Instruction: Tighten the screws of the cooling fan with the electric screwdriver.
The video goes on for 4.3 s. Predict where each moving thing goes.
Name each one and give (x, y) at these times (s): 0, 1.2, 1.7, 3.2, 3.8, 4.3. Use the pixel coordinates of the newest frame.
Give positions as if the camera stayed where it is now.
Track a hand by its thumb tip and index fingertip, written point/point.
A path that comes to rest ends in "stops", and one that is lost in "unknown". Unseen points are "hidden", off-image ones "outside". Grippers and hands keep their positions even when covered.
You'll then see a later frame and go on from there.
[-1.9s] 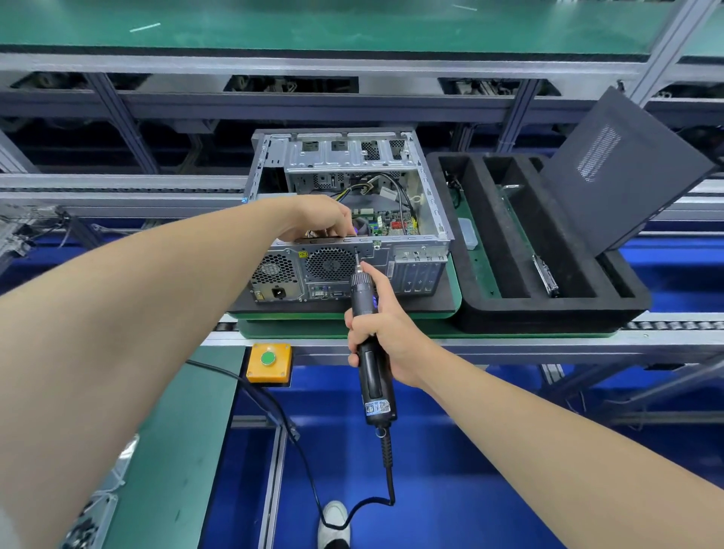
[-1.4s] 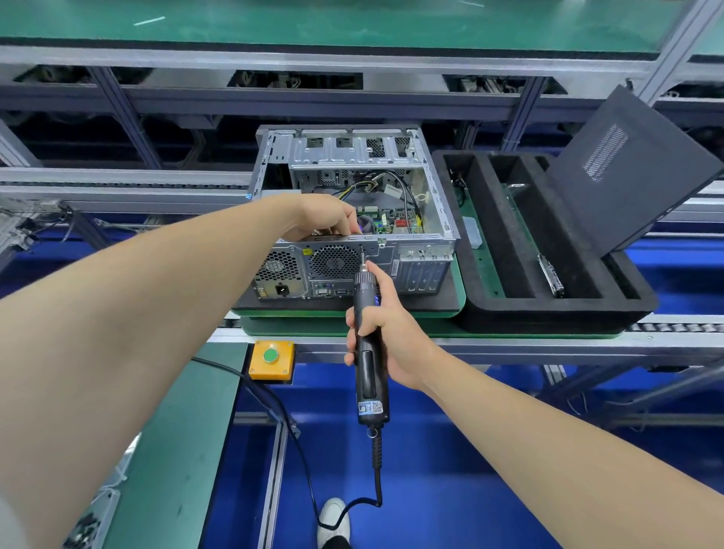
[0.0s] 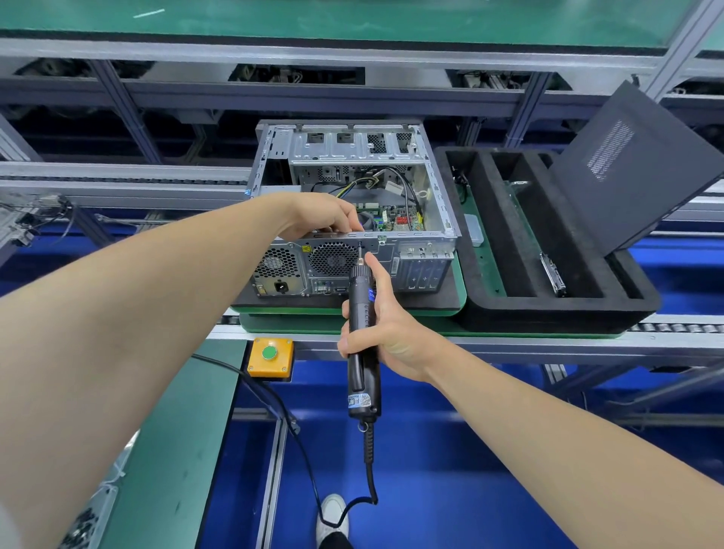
left hand: (344, 235)/(351, 236) (358, 242)/(360, 236) (361, 246)/(359, 237) (363, 246)/(359, 237) (351, 247)/(357, 236) (354, 239)/(357, 235)

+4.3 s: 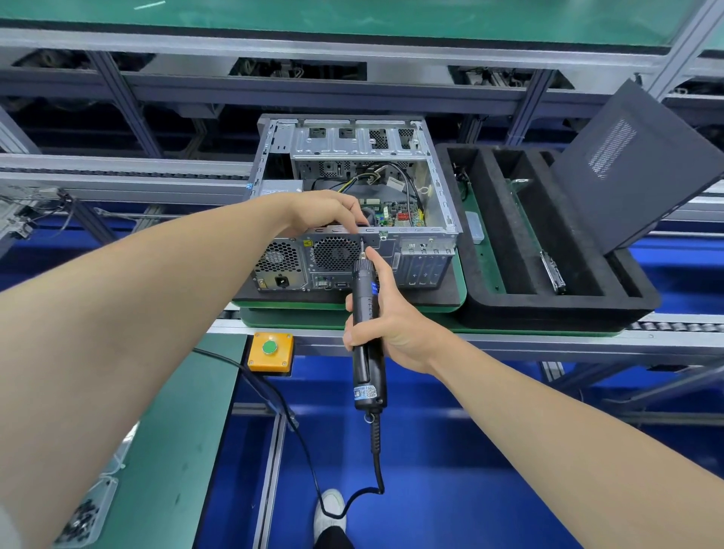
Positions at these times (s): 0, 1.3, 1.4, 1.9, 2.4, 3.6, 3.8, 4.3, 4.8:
black electric screwdriver: (366, 333) (363, 333) (365, 331) (364, 329) (364, 326) (363, 325) (368, 327) (375, 338) (384, 339)
left hand: (356, 234)/(359, 230) (351, 228)/(362, 231) (352, 228)/(361, 231) (349, 228)/(360, 230) (341, 226)/(359, 231) stops
right hand: (344, 344)/(358, 247) (340, 344)/(357, 245) (341, 343)/(357, 245) (341, 338)/(356, 242) (341, 336)/(357, 240) (343, 334)/(360, 242) (343, 334)/(359, 241) (343, 341)/(360, 250) (348, 328)/(365, 250)

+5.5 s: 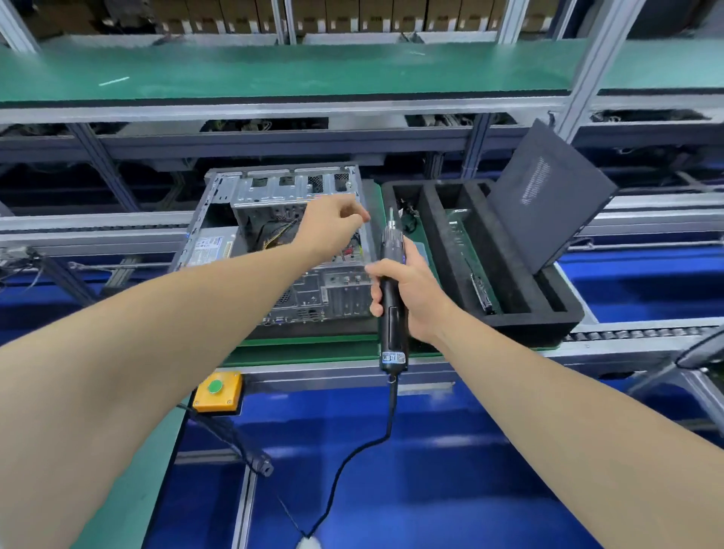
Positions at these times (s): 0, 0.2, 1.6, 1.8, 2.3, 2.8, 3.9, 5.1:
black electric screwdriver: (393, 297) (451, 274) (462, 260) (459, 261) stops
left hand: (353, 219)/(366, 222) (420, 223)/(437, 223) (415, 268)/(416, 271) (418, 279)/(415, 280) (416, 282)/(410, 279) (420, 324)/(423, 319) (421, 314)/(424, 314) (425, 292)/(428, 297)
right hand: (364, 272)/(377, 240) (426, 250)/(434, 236) (446, 248)/(450, 241) stops

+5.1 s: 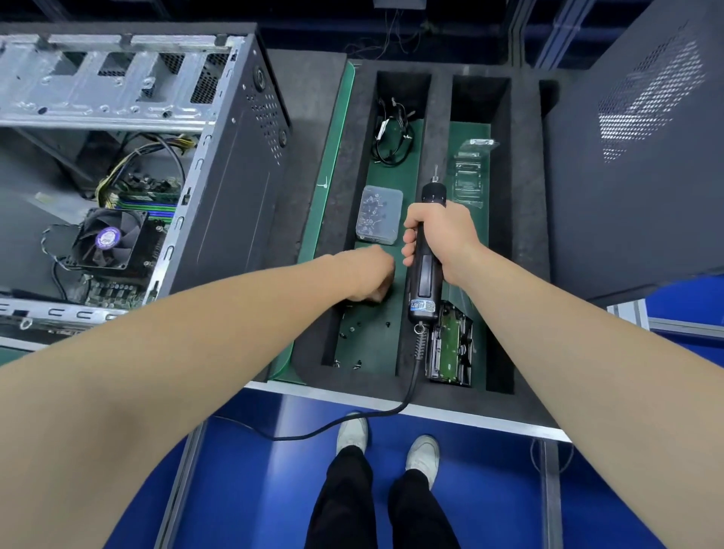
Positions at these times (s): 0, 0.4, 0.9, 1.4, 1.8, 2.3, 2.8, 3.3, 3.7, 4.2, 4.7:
black electric screwdriver: (428, 251) (429, 250) (429, 252) (415, 249) (315, 232) (67, 308) outside outside outside outside outside
left hand: (366, 292)/(373, 297) (357, 326)/(362, 312) (350, 320)/(356, 312) (369, 159)/(371, 166) (257, 37)/(279, 44) outside outside outside outside outside outside
right hand: (408, 232)/(411, 227) (408, 231)/(411, 228) (409, 232)/(413, 228) (387, 222)/(397, 208) (264, 204)/(274, 176) outside outside outside outside outside outside

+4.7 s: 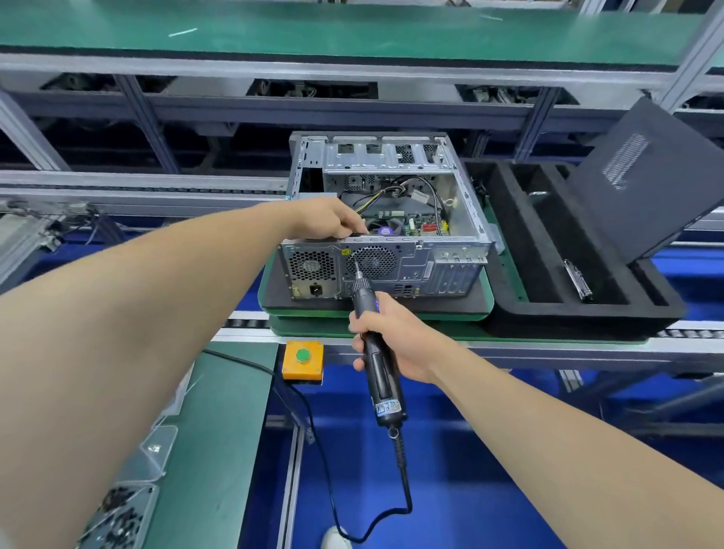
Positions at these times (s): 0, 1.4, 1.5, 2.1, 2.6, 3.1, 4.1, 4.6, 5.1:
black electric screwdriver: (377, 352) (355, 341) (355, 342) (357, 340) (354, 335) (356, 336) (400, 341) (321, 364) (207, 434)
left hand: (341, 234)/(362, 239) (343, 257)/(367, 238) (344, 256)/(368, 238) (345, 254)/(368, 236) (345, 256)/(368, 236) (346, 255)/(369, 239) (351, 250)/(353, 235) (282, 272)/(279, 290) (214, 408)/(214, 395)
right hand: (347, 331)/(355, 310) (332, 357)/(342, 277) (333, 357)/(343, 277) (335, 356)/(343, 276) (331, 349)/(344, 268) (325, 336)/(345, 272) (355, 323)/(358, 284) (302, 322)/(293, 334) (213, 391)/(216, 389)

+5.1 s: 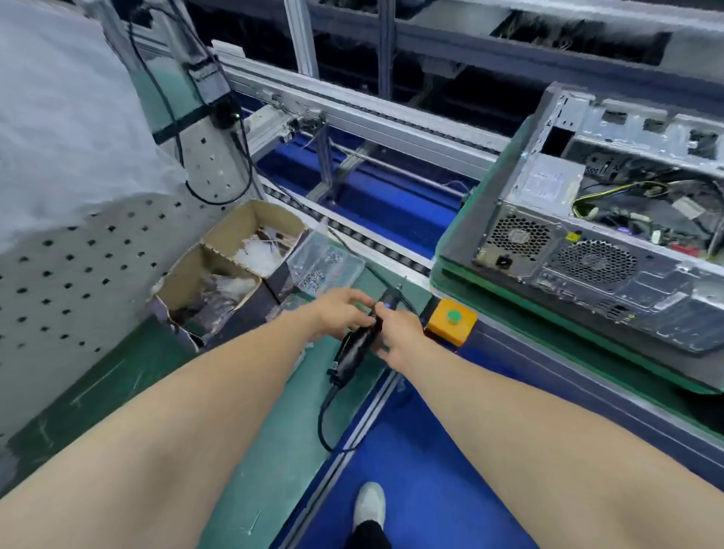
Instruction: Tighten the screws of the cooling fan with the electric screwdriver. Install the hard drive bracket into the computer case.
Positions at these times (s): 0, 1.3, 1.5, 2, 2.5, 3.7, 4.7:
left hand: (372, 321)/(373, 310) (379, 316)/(363, 296) (386, 282)/(380, 283) (699, 152)/(686, 169) outside outside outside
right hand: (374, 307)/(377, 306) (382, 320)/(387, 326) (393, 302)/(390, 311) (715, 181)/(697, 194) outside outside outside

